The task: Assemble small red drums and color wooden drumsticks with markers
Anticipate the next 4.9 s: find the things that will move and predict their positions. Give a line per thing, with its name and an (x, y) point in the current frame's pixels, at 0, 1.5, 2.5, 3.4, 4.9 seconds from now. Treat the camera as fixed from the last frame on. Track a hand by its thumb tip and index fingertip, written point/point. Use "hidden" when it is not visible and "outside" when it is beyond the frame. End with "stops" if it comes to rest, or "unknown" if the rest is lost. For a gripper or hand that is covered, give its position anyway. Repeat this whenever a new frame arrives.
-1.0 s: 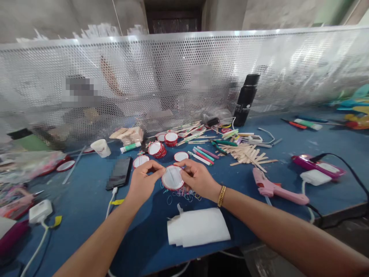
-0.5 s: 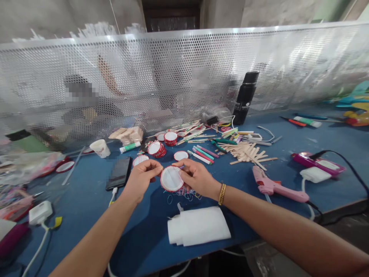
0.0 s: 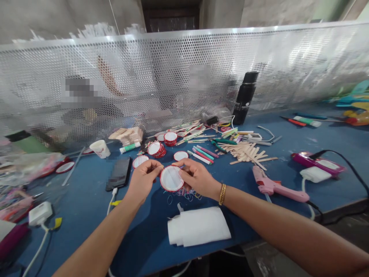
small red drum with white head: (172, 178) (178, 166) (174, 177) (176, 170) (168, 173)
left hand: (164, 166)/(162, 170) (177, 178)/(173, 185) (165, 170)/(165, 173) (166, 164)/(168, 162) (162, 164)/(163, 166)
right hand: (178, 174)/(173, 168) (184, 162)/(183, 157) (178, 171)/(176, 167) (182, 165)/(180, 161) (172, 185)/(170, 163)

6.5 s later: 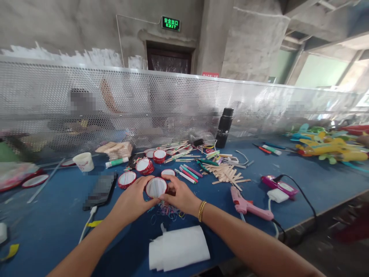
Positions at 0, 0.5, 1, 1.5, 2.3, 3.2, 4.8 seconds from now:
small red drum with white head: (156, 188) (157, 191) (157, 192) (161, 195) (166, 198) (172, 201) (175, 191)
light green marker: (213, 154) (213, 154) (182, 153) (151, 151) (68, 206) (68, 206) hidden
left hand: (159, 196)/(155, 179) (161, 201)/(157, 182) (160, 201)/(156, 183) (163, 207)/(160, 187) (170, 212)/(165, 191) (173, 217)/(169, 186) unknown
right hand: (158, 198)/(161, 178) (180, 170)/(180, 171) unknown

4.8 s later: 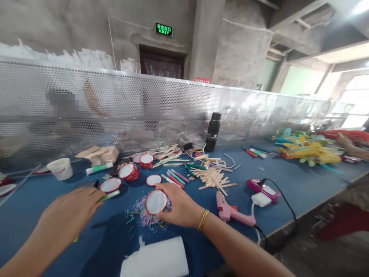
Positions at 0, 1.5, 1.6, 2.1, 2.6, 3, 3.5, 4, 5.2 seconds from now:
small red drum with white head: (156, 202) (134, 213) (135, 213) (133, 214) (133, 215) (132, 223) (133, 223) (132, 211) (137, 210)
light purple marker: hidden hidden hidden hidden hidden (176, 169) outside hidden hidden
right hand: (157, 219)/(155, 187) (203, 164)/(204, 163) (205, 165)/(206, 161) (203, 168)/(202, 163) (202, 157)/(204, 156) (176, 164)/(176, 166) (124, 182)/(122, 177) (132, 235)/(131, 194) (137, 230)/(136, 199)

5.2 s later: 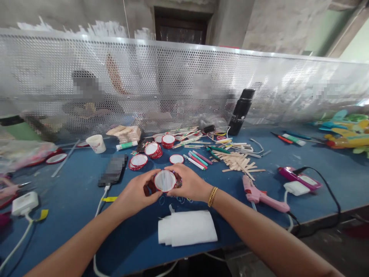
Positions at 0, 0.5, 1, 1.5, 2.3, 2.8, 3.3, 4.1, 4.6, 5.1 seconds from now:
small red drum with white head: (165, 181) (165, 182) (165, 180) (165, 181) (162, 180) (158, 178) (159, 177) (155, 180) stops
left hand: (160, 191)/(162, 172) (159, 192)/(162, 173) (162, 189)/(161, 169) (160, 191)/(161, 172) (158, 180)/(158, 170) (154, 174)/(155, 176) (160, 188)/(156, 166) (159, 188)/(155, 169) (159, 190)/(156, 171) (160, 192)/(156, 171)
right hand: (167, 197)/(164, 172) (167, 198)/(163, 172) (168, 193)/(164, 169) (167, 196)/(164, 170) (164, 196)/(162, 168) (162, 197)/(161, 164) (162, 191)/(161, 165) (162, 195)/(159, 167) (169, 187)/(159, 168) (170, 182)/(159, 171)

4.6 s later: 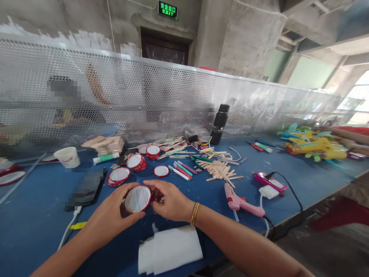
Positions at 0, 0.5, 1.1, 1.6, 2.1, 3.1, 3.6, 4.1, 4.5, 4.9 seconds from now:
small red drum with white head: (138, 199) (135, 202) (139, 201) (139, 201) (134, 206) (125, 219) (125, 220) (123, 219) (124, 208) (139, 210)
left hand: (142, 209)/(139, 187) (143, 212)/(139, 187) (144, 211)/(141, 186) (144, 212)/(140, 187) (144, 214)/(140, 187) (144, 217)/(141, 189) (144, 217)/(141, 188) (142, 215)/(140, 187) (141, 207)/(137, 185) (145, 215)/(144, 190)
right hand: (153, 204)/(143, 184) (154, 198)/(143, 187) (149, 200)/(145, 187) (151, 190)/(145, 189) (192, 168)/(192, 169) (191, 169)/(195, 165) (196, 170)/(201, 166) (194, 169)/(198, 166) (190, 163)/(192, 165) (191, 158)/(189, 155)

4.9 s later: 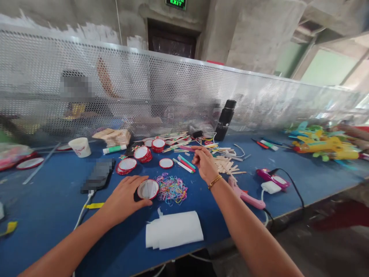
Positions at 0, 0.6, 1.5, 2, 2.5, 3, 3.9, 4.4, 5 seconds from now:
small red drum with white head: (148, 189) (148, 191) (147, 169) stops
light green marker: hidden hidden (127, 192) (137, 185) hidden hidden (117, 194) stops
pink marker: (191, 148) (199, 143) (188, 154) (189, 152) (194, 149) (188, 149) (196, 154) (188, 157) (188, 157)
left hand: (151, 200)/(150, 178) (152, 201)/(151, 181) (111, 191)/(110, 188) (135, 189)/(140, 180) unknown
right hand: (195, 150)/(193, 148) (199, 146)/(197, 143) (194, 150)/(192, 148) (195, 151)/(192, 148) (197, 149)/(194, 147) (186, 157)/(186, 155) (201, 159)/(200, 157) (196, 160)/(200, 160) (194, 157)/(192, 156)

